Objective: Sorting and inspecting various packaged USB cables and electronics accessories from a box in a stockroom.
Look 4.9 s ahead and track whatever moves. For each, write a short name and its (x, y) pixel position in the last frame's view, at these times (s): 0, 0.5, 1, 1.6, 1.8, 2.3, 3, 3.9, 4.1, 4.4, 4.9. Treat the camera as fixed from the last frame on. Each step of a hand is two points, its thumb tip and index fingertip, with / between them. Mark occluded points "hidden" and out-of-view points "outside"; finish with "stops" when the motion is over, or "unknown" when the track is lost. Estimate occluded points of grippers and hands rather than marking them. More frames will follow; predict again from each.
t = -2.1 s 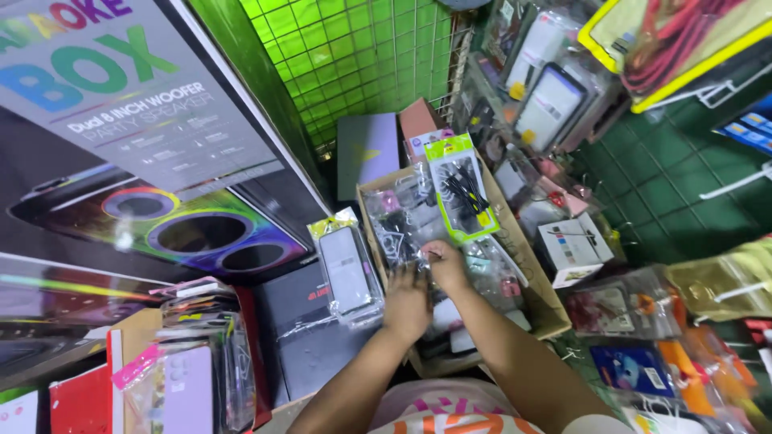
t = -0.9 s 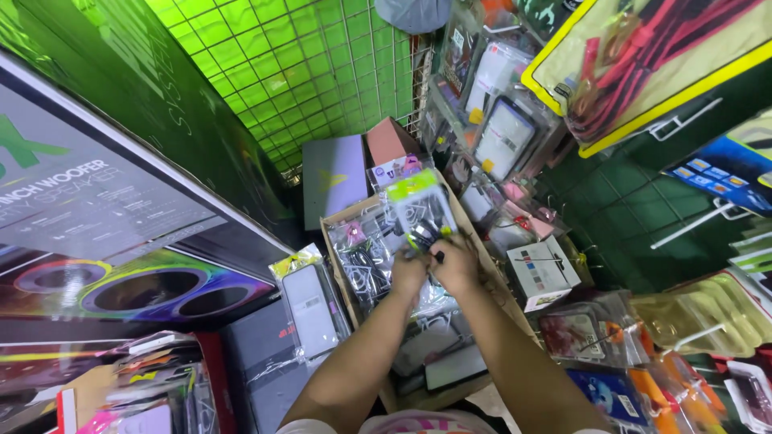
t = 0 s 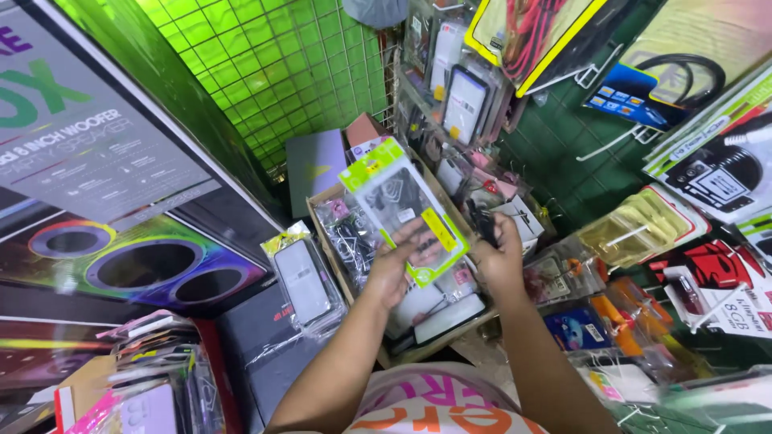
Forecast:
green-edged clear pouch: (403, 211) (391, 213) (403, 221) (401, 207) (401, 204) (399, 217) (414, 252) (400, 227) (393, 221) (376, 227) (376, 231)
bundled black cable: (484, 225) (505, 234) (457, 265) (456, 243) (468, 240) (464, 246) (450, 263) (450, 257) (460, 249) stops
left hand: (417, 240)/(423, 221) (412, 241)/(416, 225) (416, 236)/(433, 237) (407, 238)/(420, 225) (409, 240)/(417, 226) (424, 249)/(428, 245) (417, 245)/(436, 251) (400, 234)/(404, 225) (410, 238)/(409, 226) (403, 236)/(400, 227) (396, 236)/(388, 220)
right hand: (476, 239)/(484, 217) (464, 252)/(482, 244) (434, 273)/(442, 257) (440, 261)/(448, 244) (443, 259)/(452, 251) (448, 256)/(452, 251) (439, 268)/(441, 255) (434, 270)/(437, 263) (438, 271)/(436, 266) (440, 266)/(438, 246) (462, 249)/(452, 242)

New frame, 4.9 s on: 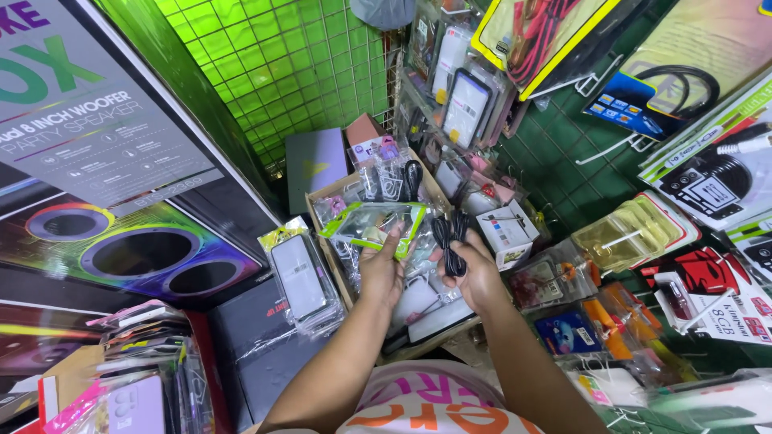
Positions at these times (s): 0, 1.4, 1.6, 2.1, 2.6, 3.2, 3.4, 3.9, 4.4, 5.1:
green-edged clear pouch: (374, 225) (387, 220) (384, 218) (381, 228) (384, 225) (404, 227) (391, 228) (393, 231) (402, 237) (410, 251)
bundled black cable: (451, 242) (440, 238) (440, 241) (436, 246) (433, 247) (423, 245) (407, 240) (403, 239) (405, 242) (411, 252)
left hand: (394, 230)/(386, 215) (414, 240)/(400, 216) (407, 237)/(396, 214) (377, 239)/(390, 219) (389, 235)/(400, 217) (396, 235)/(414, 228) (384, 230)/(401, 221) (390, 233)/(416, 227) (396, 242)/(422, 242) (408, 254)/(419, 252)
right hand: (457, 244)/(448, 237) (440, 248)/(445, 235) (445, 247)/(446, 238) (443, 255)/(445, 230) (436, 276)/(447, 230) (430, 267)/(434, 246) (419, 272)/(423, 252) (420, 281)/(423, 259) (437, 262)/(437, 252) (443, 283)/(438, 277)

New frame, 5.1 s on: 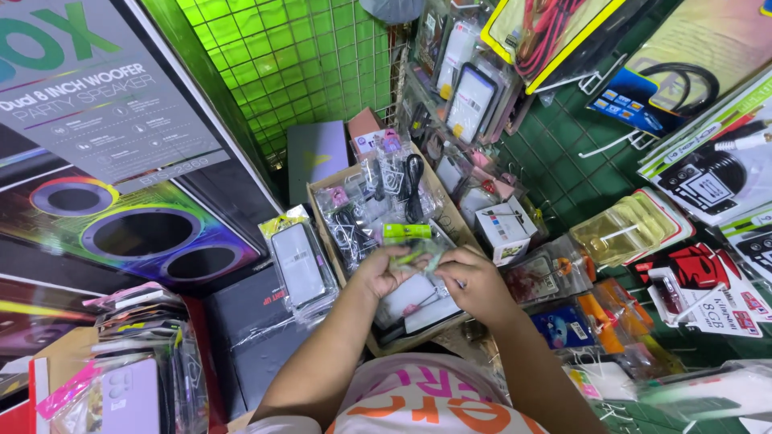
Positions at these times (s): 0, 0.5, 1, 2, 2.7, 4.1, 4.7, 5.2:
green-edged clear pouch: (409, 245) (410, 241) (403, 251) (409, 254) (412, 253) (363, 236) (342, 235) (342, 235)
bundled black cable: (410, 246) (409, 243) (401, 246) (405, 250) (409, 254) (361, 236) (343, 237) (343, 237)
looped black cable: (414, 182) (414, 182) (414, 182) (414, 182) (414, 182) (414, 182) (395, 172) (405, 166)
left hand: (407, 248)/(418, 246) (402, 263)/(423, 257) (405, 311)/(404, 284) (395, 286)/(384, 279) (410, 289)/(384, 277) (365, 275)/(337, 245) (389, 244)/(385, 224) (398, 209)/(391, 210)
right hand: (442, 277)/(437, 271) (447, 274)/(442, 266) (434, 299)/(428, 290) (437, 283)/(444, 277) (430, 290)/(427, 282) (383, 247)/(379, 224) (405, 218)/(412, 195) (401, 215)/(411, 203)

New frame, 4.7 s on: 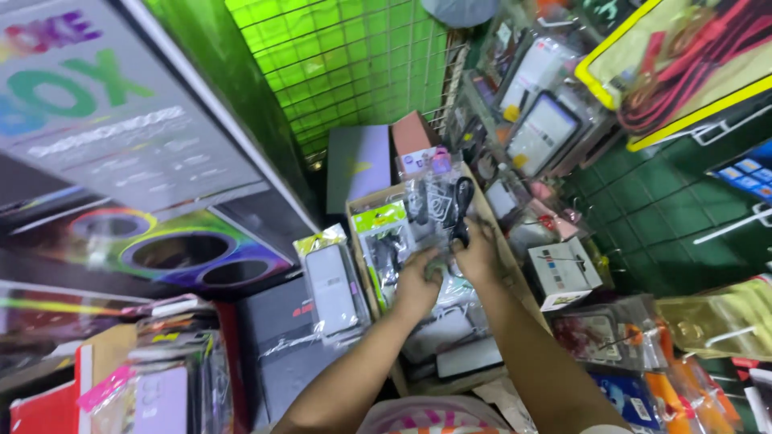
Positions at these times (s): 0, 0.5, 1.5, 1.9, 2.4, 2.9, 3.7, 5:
looped black cable: (461, 210) (464, 198) (496, 276) (499, 286) (515, 292) (520, 304) (503, 301) (519, 313)
clear plastic bag: (437, 209) (439, 194) (445, 256) (452, 248) (459, 250) (455, 261) (451, 269) (453, 270)
left hand: (436, 271)/(435, 248) (448, 228)/(440, 227) (440, 268)/(450, 256) (460, 280)/(467, 268) (471, 285)/(474, 280) (463, 280)/(459, 276) (457, 284)/(484, 289) (468, 288)/(466, 277)
right hand: (455, 240)/(466, 216) (449, 232)/(461, 220) (487, 290)/(494, 279) (483, 304)/(491, 298) (494, 304)/(494, 295) (489, 300)/(490, 296) (462, 313)/(477, 306) (477, 298)/(488, 306)

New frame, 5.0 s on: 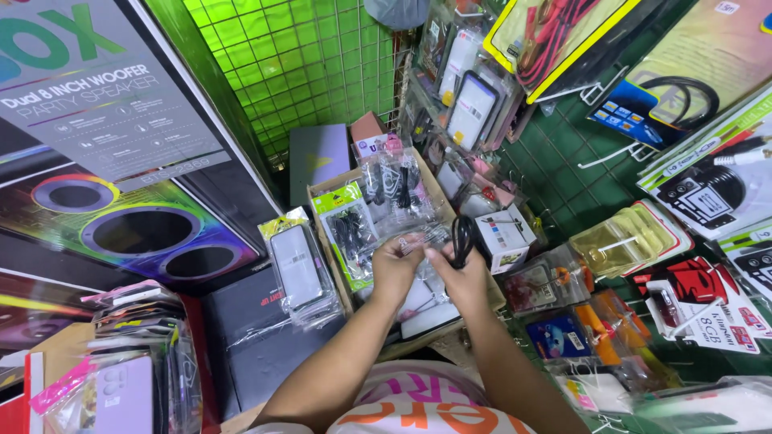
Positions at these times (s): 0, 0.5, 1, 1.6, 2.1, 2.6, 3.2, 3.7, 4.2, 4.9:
looped black cable: (462, 241) (458, 242) (464, 257) (432, 256) (423, 259) (424, 253) (430, 239) (428, 241) (423, 237) (411, 231)
clear plastic bag: (407, 223) (406, 225) (390, 237) (375, 233) (362, 227) (372, 225) (382, 229) (372, 223) (376, 227) (385, 223)
left hand: (424, 247)/(422, 238) (419, 246)/(406, 225) (387, 227)/(386, 222) (376, 221)/(376, 228) (375, 221)/(379, 219) (392, 227)/(392, 212) (395, 230)/(394, 219) (356, 211)/(362, 200) (384, 224)/(398, 224) (396, 229)/(417, 227)
right hand: (432, 252)/(442, 258) (439, 251)/(443, 264) (458, 242)/(458, 250) (442, 265)/(437, 253) (434, 269)/(429, 261) (437, 263)/(432, 257) (459, 261)/(455, 236) (460, 262)/(455, 244) (438, 257)/(437, 237) (426, 257)/(427, 236)

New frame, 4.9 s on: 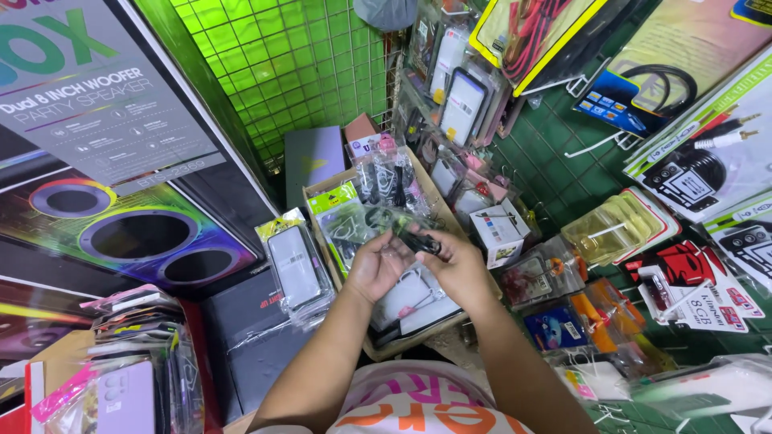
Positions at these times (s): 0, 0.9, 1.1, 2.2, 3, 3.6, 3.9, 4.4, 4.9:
looped black cable: (404, 230) (392, 227) (394, 228) (396, 221) (402, 243) (403, 250) stops
clear plastic bag: (379, 223) (384, 215) (386, 211) (395, 216) (402, 236) (405, 247) stops
left hand: (390, 229)/(410, 226) (394, 252)/(412, 252) (387, 241)/(403, 230) (399, 236)/(391, 214) (395, 270)/(375, 240) (395, 290)/(398, 283) (388, 284)/(393, 278) (388, 279)/(390, 279) (392, 274)/(387, 286)
right hand: (419, 255)/(419, 235) (411, 259)/(413, 234) (409, 260)/(413, 235) (424, 272)/(424, 245) (422, 275)/(415, 266) (431, 290)/(426, 277) (435, 280)/(429, 273) (429, 273)/(429, 276) (427, 273)/(429, 281)

